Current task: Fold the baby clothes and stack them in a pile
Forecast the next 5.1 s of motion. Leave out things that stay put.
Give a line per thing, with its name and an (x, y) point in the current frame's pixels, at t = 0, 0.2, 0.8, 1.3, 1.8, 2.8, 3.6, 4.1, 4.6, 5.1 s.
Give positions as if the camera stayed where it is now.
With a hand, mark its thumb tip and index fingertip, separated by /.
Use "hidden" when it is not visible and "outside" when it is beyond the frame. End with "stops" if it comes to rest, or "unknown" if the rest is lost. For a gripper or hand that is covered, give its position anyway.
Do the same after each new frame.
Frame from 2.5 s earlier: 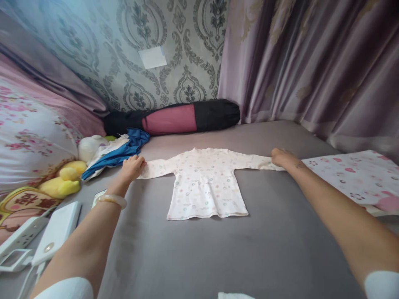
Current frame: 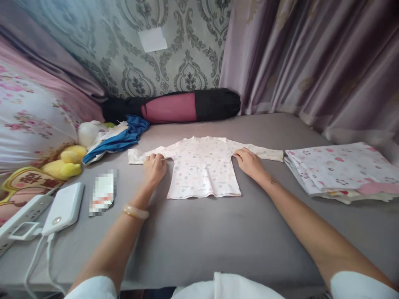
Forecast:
left hand: (165, 161)/(165, 160) (174, 173)/(170, 177) (173, 183)/(166, 191) (180, 168)/(171, 178) (173, 164)/(173, 168) (219, 182)/(208, 168) (214, 178)/(194, 161) (203, 169)/(189, 159) (203, 168)/(187, 159) (201, 170)/(185, 160)
right hand: (237, 157)/(233, 158) (235, 171)/(237, 177) (234, 186)/(244, 193) (220, 170)/(222, 173) (204, 167)/(210, 157) (210, 149)/(213, 142) (212, 137)/(210, 136) (195, 138)/(192, 137) (194, 138)/(190, 137) (195, 150)/(196, 142)

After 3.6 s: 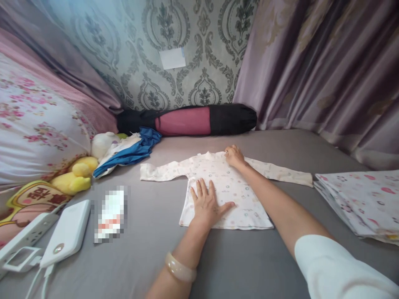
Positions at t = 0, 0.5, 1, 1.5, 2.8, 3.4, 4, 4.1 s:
left hand: (235, 204)/(210, 181) (221, 191)/(204, 178) (220, 191)/(201, 177) (218, 192)/(200, 178) (215, 193)/(201, 180) (220, 196)/(219, 184) (240, 178)/(242, 172) (246, 176)/(244, 167)
right hand: (227, 154)/(225, 152) (209, 154)/(206, 153) (209, 154)/(204, 153) (210, 168)/(211, 159) (279, 173)/(284, 169) (291, 176)/(288, 172) (284, 171)/(283, 171) (282, 171)/(280, 172)

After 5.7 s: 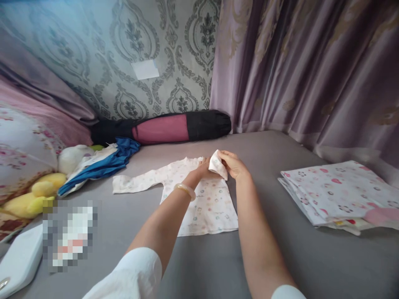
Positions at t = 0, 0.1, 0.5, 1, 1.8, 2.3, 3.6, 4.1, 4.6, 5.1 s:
left hand: (222, 177)/(221, 161) (218, 176)/(218, 163) (184, 167)/(185, 168) (184, 172)/(182, 165) (177, 176)/(180, 173) (176, 176)/(181, 173) (187, 179)/(187, 171) (187, 178)/(186, 171) (186, 179)/(182, 172) (185, 180)/(179, 172)
right hand: (214, 151)/(217, 155) (213, 153)/(215, 156) (199, 160)/(195, 164) (195, 162)/(190, 165) (192, 173)/(200, 164) (208, 168)/(219, 162) (198, 171)/(206, 163) (205, 168)/(214, 161) (203, 165)/(210, 159) (209, 167)/(218, 160)

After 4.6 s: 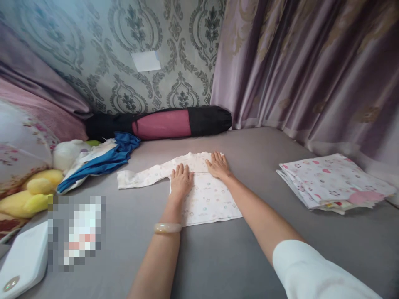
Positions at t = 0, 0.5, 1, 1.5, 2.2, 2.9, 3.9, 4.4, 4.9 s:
left hand: (192, 173)/(187, 166) (191, 173)/(183, 166) (183, 167)/(178, 160) (150, 166)/(148, 165) (128, 180)/(117, 181) (124, 176)/(124, 173) (153, 146)/(151, 145) (184, 154)/(184, 157) (208, 165)/(204, 157)
right hand: (207, 160)/(213, 153) (213, 161)/(220, 154) (198, 160)/(205, 153) (198, 160)/(203, 153) (182, 162)/(187, 154) (171, 168)/(173, 160) (179, 160)/(176, 156) (207, 159)/(200, 157) (206, 154)/(202, 159)

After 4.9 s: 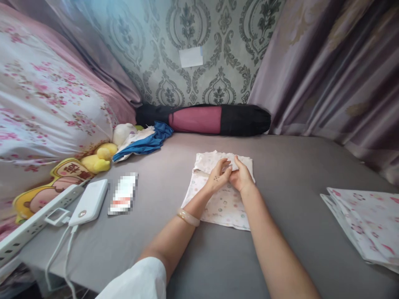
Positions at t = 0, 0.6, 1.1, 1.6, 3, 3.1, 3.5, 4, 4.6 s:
left hand: (232, 168)/(230, 159) (206, 166)/(206, 158) (206, 167)/(208, 156) (218, 170)/(217, 163) (217, 162)/(212, 154) (219, 162)/(216, 154) (219, 163)/(215, 156) (213, 164)/(209, 156) (213, 174)/(208, 164)
right hand: (232, 156)/(226, 161) (238, 164)/(239, 159) (246, 165)/(248, 156) (221, 171)/(220, 162) (226, 165)/(229, 158) (224, 164)/(226, 157) (223, 164)/(226, 157) (230, 164)/(234, 157) (232, 176)/(235, 166)

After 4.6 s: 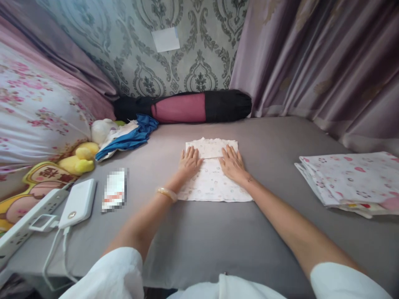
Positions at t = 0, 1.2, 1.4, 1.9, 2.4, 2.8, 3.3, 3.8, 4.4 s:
white patterned long-sleeve baby shirt: (211, 168) (212, 169) (213, 169) (213, 170) (216, 181) (215, 175) (214, 171) (212, 167) (213, 166)
left hand: (202, 159)/(197, 150) (183, 186)/(176, 190) (183, 189)/(176, 195) (181, 186)/(181, 185) (170, 199)/(170, 198) (167, 176)/(175, 174) (175, 159)/(183, 161) (182, 151)/(186, 152) (191, 152)/(185, 147)
right hand: (220, 158)/(222, 149) (248, 185)/(251, 188) (246, 189)/(250, 195) (249, 189)/(247, 188) (269, 204)/(266, 203) (272, 178)/(260, 175) (259, 157)/(243, 158) (252, 148)/(240, 150) (244, 149)/(238, 148)

